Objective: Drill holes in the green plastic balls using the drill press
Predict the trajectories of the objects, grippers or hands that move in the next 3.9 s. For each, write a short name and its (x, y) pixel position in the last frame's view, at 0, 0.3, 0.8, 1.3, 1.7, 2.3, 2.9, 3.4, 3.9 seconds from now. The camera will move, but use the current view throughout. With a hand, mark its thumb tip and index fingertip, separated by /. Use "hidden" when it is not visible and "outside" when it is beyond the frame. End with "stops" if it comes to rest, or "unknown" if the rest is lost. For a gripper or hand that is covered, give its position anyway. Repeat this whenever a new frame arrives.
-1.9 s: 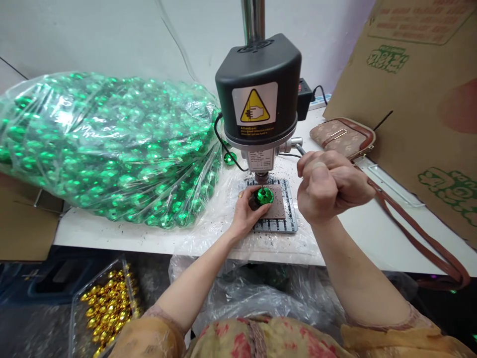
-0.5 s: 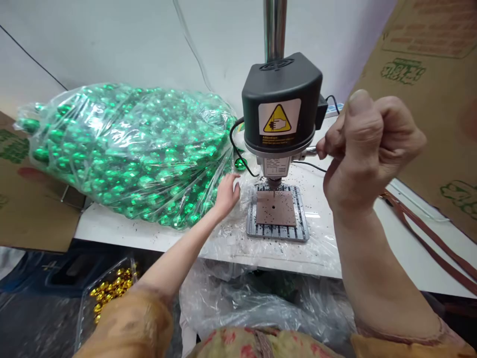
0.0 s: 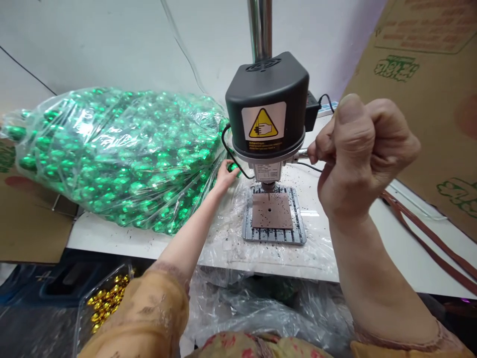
drill press feed lever: (307, 154) (309, 156) (318, 158) (313, 152) (314, 157) (312, 158) (311, 162) (309, 165) (309, 159)
shiny green ball: (233, 166) (239, 197) (269, 204) (280, 208) (278, 208) (276, 207) (274, 208) (272, 207) (267, 222)
left hand: (240, 166)/(233, 166) (238, 191)/(231, 185) (264, 202)/(255, 191) (276, 211)/(266, 195) (277, 213)/(267, 196) (279, 213)/(268, 197) (279, 213)/(268, 197) (279, 213)/(269, 197) (275, 224)/(262, 208)
right hand: (348, 101)/(340, 155) (350, 96)/(343, 157) (351, 101)/(346, 158) (332, 73)/(345, 134) (343, 96)/(341, 159) (338, 156)/(340, 194) (325, 170)/(338, 202) (319, 184)/(333, 210) (338, 95)/(352, 148)

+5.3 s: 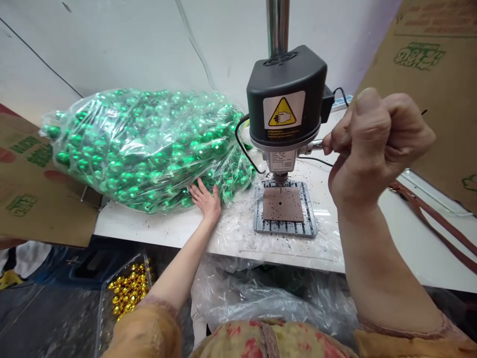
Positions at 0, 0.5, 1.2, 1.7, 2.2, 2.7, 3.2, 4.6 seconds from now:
drill press feed lever: (320, 146) (321, 145) (320, 145) (321, 145) (325, 145) (329, 143) (335, 140) (325, 145)
shiny green ball: hidden hidden hidden (240, 176) (262, 197) (266, 196) (272, 198) (281, 198)
left hand: (214, 185)/(200, 178) (214, 194)/(213, 190) (235, 197)/(232, 192) (246, 183)/(241, 169) (260, 191)/(261, 185) (272, 200)/(264, 188) (277, 201)/(272, 189) (288, 204)/(279, 190)
right hand: (363, 95)/(354, 147) (361, 100)/(355, 150) (363, 106)/(348, 153) (360, 108)/(353, 156) (360, 109)/(345, 151) (365, 106)/(356, 154) (374, 79)/(357, 141) (349, 122)/(349, 169)

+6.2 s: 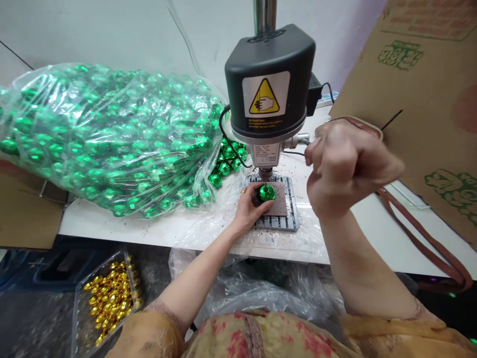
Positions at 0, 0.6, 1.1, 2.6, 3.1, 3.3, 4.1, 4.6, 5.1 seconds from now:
drill press feed lever: hidden (304, 141) (305, 139) (312, 136) (313, 137) (312, 138) (309, 145) (308, 150) (309, 140)
shiny green ball: hidden hidden (215, 176) (262, 191) (266, 194) (267, 193) (267, 193) (267, 193) (266, 246)
left hand: (272, 199)/(264, 184) (266, 281)/(266, 258) (219, 184)/(221, 175) (267, 198)/(261, 180) (272, 201)/(264, 184) (273, 201)/(265, 184) (273, 201)/(265, 184) (273, 202)/(265, 184) (275, 257)/(267, 232)

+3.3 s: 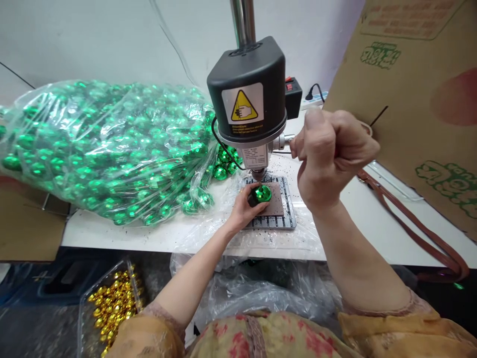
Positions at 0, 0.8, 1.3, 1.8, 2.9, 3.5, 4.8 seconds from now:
drill press feed lever: (291, 140) (292, 147) (292, 152) (287, 143) (287, 141) (291, 139) (292, 145)
shiny green ball: (263, 194) (263, 194) (264, 194) (263, 246) hidden hidden hidden
shiny green ball: hidden hidden hidden hidden (239, 187) (256, 191) (262, 194)
left hand: (269, 202)/(261, 185) (269, 202)/(261, 185) (270, 202)/(261, 186) (273, 257)/(265, 232) (237, 181)/(234, 177) (261, 193)/(253, 183) (270, 202)/(259, 187)
right hand: (313, 110)/(316, 160) (308, 152)/(317, 183) (300, 163)/(314, 190) (310, 80)/(326, 125) (310, 74)/(323, 129) (317, 66)/(321, 128) (310, 144)/(318, 178)

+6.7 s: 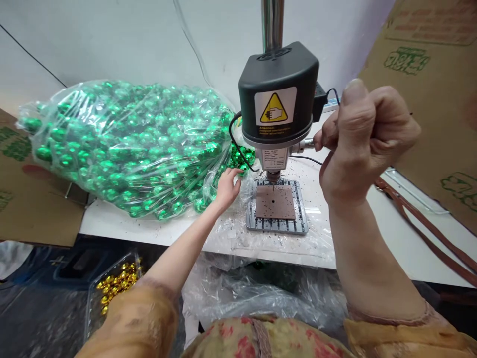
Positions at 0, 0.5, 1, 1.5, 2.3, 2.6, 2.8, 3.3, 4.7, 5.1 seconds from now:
shiny green ball: hidden (235, 170) (259, 196) (267, 195) (274, 197) (274, 196) (274, 196) (274, 196) (268, 271) hidden
left hand: (241, 181)/(245, 176) (243, 172)/(233, 162) (261, 190)/(258, 188) (272, 197)/(266, 186) (279, 202)/(271, 187) (279, 202)/(272, 188) (280, 202)/(272, 188) (280, 202)/(272, 188) (267, 280)/(278, 270) (232, 187)/(237, 178)
right hand: (350, 88)/(348, 142) (352, 89)/(344, 143) (351, 92)/(344, 146) (355, 88)/(345, 142) (346, 116)/(343, 166) (342, 138)/(344, 178) (337, 145)/(342, 180) (332, 159)/(339, 188) (350, 80)/(354, 134) (349, 84)/(347, 137)

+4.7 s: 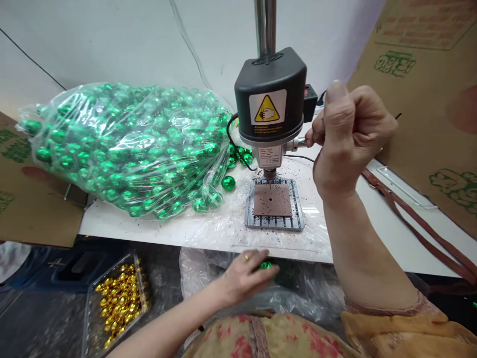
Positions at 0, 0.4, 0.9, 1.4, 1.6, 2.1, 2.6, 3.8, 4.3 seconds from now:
shiny green ball: (228, 183) (229, 180) (255, 191) (267, 191) (273, 192) (273, 193) (272, 192) (268, 204) hidden
left hand: (265, 275)/(275, 265) (230, 186)/(235, 178) (253, 189)/(250, 181) (270, 196)/(266, 183) (274, 199)/(269, 185) (278, 200)/(269, 185) (278, 200)/(269, 185) (277, 214)/(266, 202) (238, 197)/(244, 196)
right hand: (332, 82)/(340, 131) (333, 86)/(334, 135) (333, 88)/(334, 135) (333, 88)/(333, 134) (334, 87)/(334, 135) (332, 125)/(329, 165) (326, 142)/(333, 176) (328, 81)/(337, 132) (333, 82)/(336, 134)

